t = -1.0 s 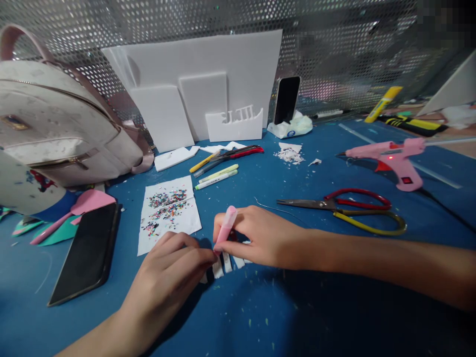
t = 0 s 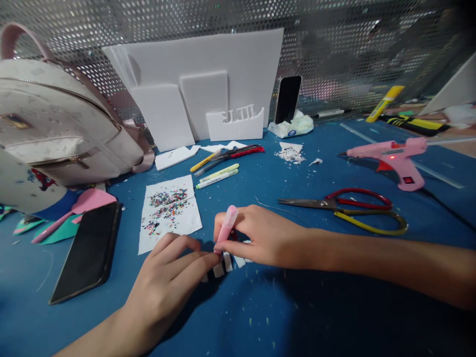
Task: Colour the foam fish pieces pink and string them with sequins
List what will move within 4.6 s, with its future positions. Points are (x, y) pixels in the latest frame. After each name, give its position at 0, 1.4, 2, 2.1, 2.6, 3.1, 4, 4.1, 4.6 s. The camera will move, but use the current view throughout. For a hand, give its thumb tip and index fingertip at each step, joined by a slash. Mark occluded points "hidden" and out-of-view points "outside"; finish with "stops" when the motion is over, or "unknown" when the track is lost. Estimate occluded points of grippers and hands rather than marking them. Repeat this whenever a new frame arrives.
left hand: (201, 259)/(218, 258) (208, 287)/(216, 270) (210, 283)/(216, 268) (209, 283)/(215, 267) (212, 284)/(214, 270) (212, 283)/(214, 271) (205, 273)/(213, 263) (202, 270)/(199, 270) (193, 273)/(194, 288)

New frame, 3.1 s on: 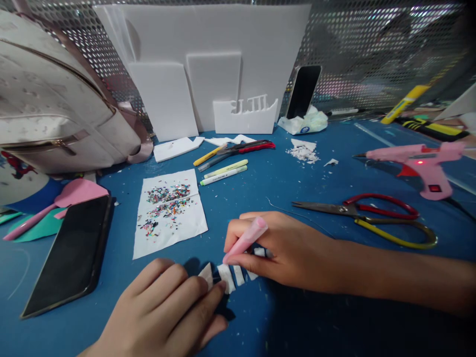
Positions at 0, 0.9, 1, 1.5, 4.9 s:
pink pen: (246, 240) (247, 241) (247, 240) (248, 236) (304, 239)
segmented white foam fish: (236, 275) (236, 275) (236, 275) (236, 275) (244, 267)
left hand: (224, 304)/(224, 286) (214, 289)/(223, 276) (211, 285)/(207, 284) (200, 288)/(201, 308) (203, 295)/(199, 246)
right hand: (229, 263)/(234, 262) (230, 262)/(236, 263) (229, 263)/(235, 263) (230, 260)/(233, 259) (290, 267)/(285, 246)

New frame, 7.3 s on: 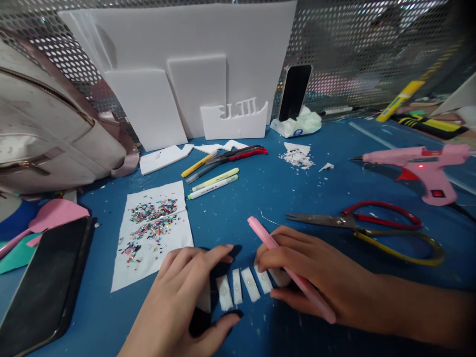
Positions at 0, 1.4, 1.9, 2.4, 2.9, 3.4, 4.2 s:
right hand: (275, 287)/(265, 276) (280, 283)/(268, 271) (283, 279)/(267, 277) stops

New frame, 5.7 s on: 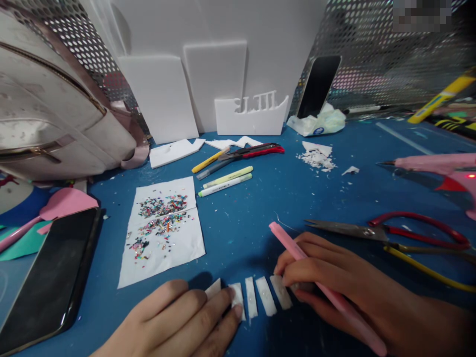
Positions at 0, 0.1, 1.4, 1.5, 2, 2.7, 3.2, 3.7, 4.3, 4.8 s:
left hand: (212, 338)/(238, 310) (213, 337)/(238, 309) (213, 303)/(242, 306) (213, 305)/(245, 307) (218, 323)/(243, 307) (218, 309)/(246, 304) (216, 311)/(242, 307) (221, 339)/(238, 314) (214, 310)/(243, 314) (217, 334)/(237, 309)
right hand: (306, 288)/(286, 292) (306, 288)/(285, 292) (317, 285)/(292, 295) (317, 287)/(291, 293) (315, 287)/(291, 292) (319, 289)/(293, 295) (319, 289)/(293, 296) (314, 290)/(285, 291) (317, 291)/(289, 293) (318, 294)/(287, 294)

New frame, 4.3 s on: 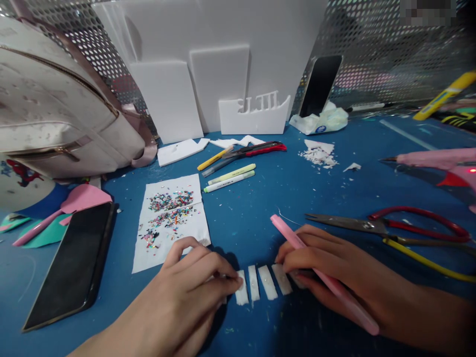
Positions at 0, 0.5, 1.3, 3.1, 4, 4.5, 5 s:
pink pen: (323, 274) (322, 274) (323, 274) (324, 273) (324, 273) (323, 274) (341, 276)
left hand: (220, 288)/(246, 293) (222, 311)/(241, 292) (224, 303)/(246, 283) (234, 311)/(244, 281) (224, 308)/(245, 283) (227, 308)/(244, 285) (222, 324)/(239, 299)
right hand: (315, 276)/(288, 277) (315, 278)/(287, 278) (314, 274)/(290, 279) (314, 270)/(293, 277) (315, 273)/(301, 281) (314, 276)/(288, 279) (322, 272)/(299, 271)

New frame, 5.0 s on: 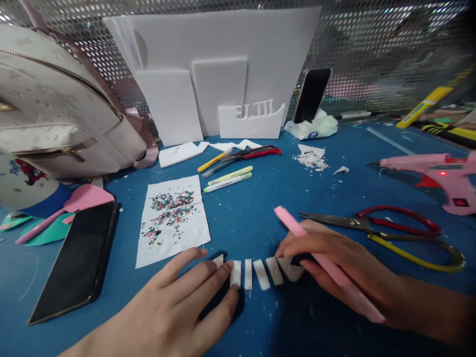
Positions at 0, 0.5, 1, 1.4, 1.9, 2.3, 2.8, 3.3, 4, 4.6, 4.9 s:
pink pen: (327, 264) (259, 254) (247, 247) (257, 250) (256, 246) (277, 245) (268, 261) (285, 231) (270, 270) (266, 273) (263, 278)
segmented white foam fish: (254, 274) (246, 278) (246, 278) (246, 278) (246, 278) (250, 272) (247, 284) (248, 281) (238, 285) stops
left hand: (222, 309)/(237, 289) (216, 309)/(232, 292) (210, 302)/(234, 286) (207, 298)/(233, 287) (207, 294)/(228, 278) (211, 281)/(225, 253) (219, 297)/(232, 278) (231, 341)/(254, 305) (235, 351)/(257, 302) outside/(253, 302) outside/(253, 303)
right hand: (312, 262)/(291, 260) (238, 271)/(240, 284) (230, 260)/(242, 275) (238, 264)/(245, 278) (240, 263)/(242, 278) (264, 254)/(256, 258) (271, 293)/(251, 267) (269, 248)/(266, 257) (247, 291)/(253, 287) (246, 288)/(255, 294) (244, 289)/(256, 300)

